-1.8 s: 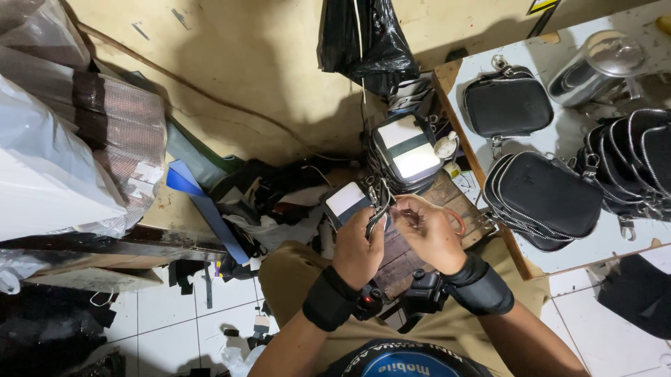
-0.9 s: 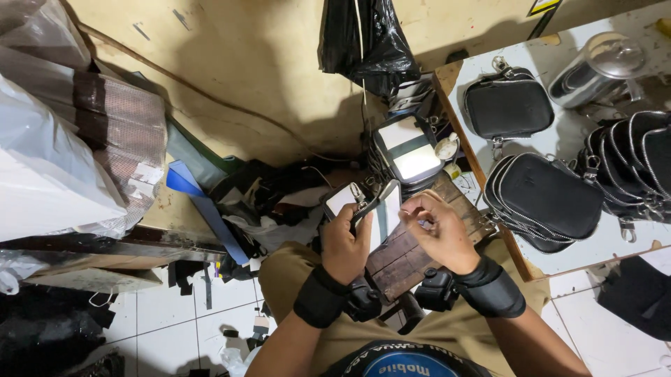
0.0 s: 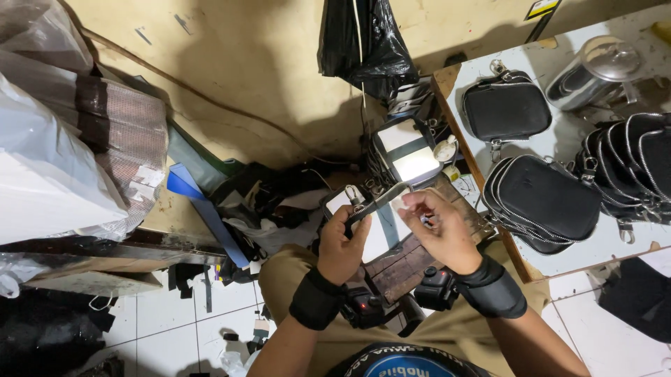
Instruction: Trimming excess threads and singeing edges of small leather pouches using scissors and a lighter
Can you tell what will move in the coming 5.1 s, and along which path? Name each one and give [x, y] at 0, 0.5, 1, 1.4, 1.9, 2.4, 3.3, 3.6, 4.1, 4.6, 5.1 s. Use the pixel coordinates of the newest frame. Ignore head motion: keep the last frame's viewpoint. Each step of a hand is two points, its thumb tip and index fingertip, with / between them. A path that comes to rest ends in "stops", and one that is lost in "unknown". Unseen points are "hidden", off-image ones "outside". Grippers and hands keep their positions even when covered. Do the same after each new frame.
left hand: [366, 216]/[367, 223] [370, 215]/[366, 219] [375, 211]/[368, 215] [374, 213]/[366, 220] [381, 221]/[380, 221] stops
right hand: [402, 213]/[402, 202] [409, 207]/[404, 209] [399, 212]/[399, 215] [402, 207]/[400, 210] [396, 220]/[394, 216] [405, 217]/[399, 216] [402, 221]/[399, 220] [400, 221]/[398, 213] [399, 220]/[396, 215] stops

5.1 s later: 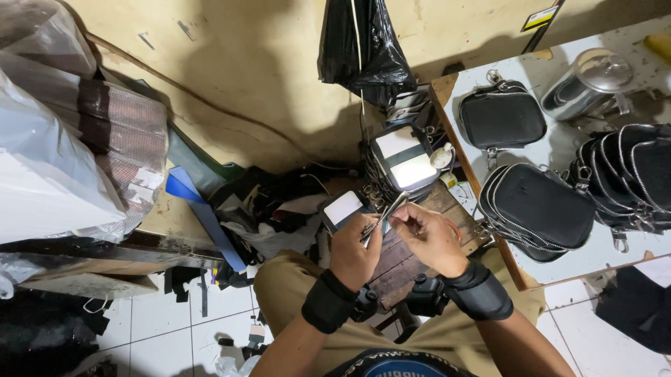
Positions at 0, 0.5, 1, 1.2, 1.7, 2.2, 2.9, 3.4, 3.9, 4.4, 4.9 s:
black zippered pouch panel with white lining: [385, 218] [351, 212] [345, 209] [349, 214] [351, 218] [358, 215] [358, 215] [358, 215] [358, 215] [348, 214] [348, 215]
black zippered pouch panel with white lining: [544, 206] [544, 206] [544, 206] [544, 206] [544, 206] [544, 206] [529, 206] [570, 199] [462, 192] [428, 200] [421, 200]
left hand: [380, 223]/[381, 225] [329, 200]/[323, 197] [321, 213]/[303, 206] [328, 223]/[308, 217] [340, 236]/[317, 226] [432, 217]/[436, 208] [473, 205]/[478, 202] [520, 195]/[519, 191] [389, 204]/[388, 191] [369, 254]/[339, 197] [356, 249]/[343, 204]
right hand: [394, 228]/[392, 223] [404, 228]/[403, 229] [404, 226]/[405, 228] [406, 226]/[407, 229] [407, 225]/[409, 226] [414, 226]/[419, 224] [441, 230]/[440, 226] [447, 225]/[445, 228] [467, 212]/[467, 203] [446, 220]/[447, 214] [438, 216]/[439, 208]

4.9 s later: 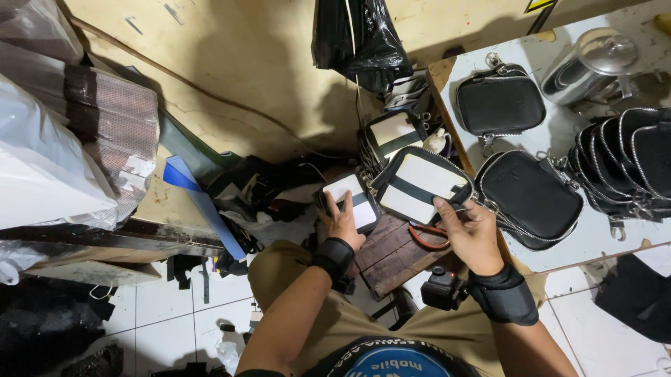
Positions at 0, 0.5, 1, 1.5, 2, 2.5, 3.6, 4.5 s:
black zippered pouch panel with white lining: [421, 188] [405, 204] [396, 217] [399, 209] [391, 196] [390, 195] stops
left hand: [359, 238]/[345, 193] [365, 189]/[367, 176] [371, 201]/[367, 194] [385, 196]/[380, 188] [388, 196]/[384, 195] [378, 197]/[375, 197] [372, 197]/[370, 200] [372, 200]/[370, 202]
right hand: [440, 205]/[441, 197] [414, 202]/[416, 202] [417, 208]/[420, 206] [414, 196]/[420, 182] [400, 221]/[395, 214] [404, 226]/[395, 219] [401, 226]/[393, 223] [402, 226]/[394, 226]

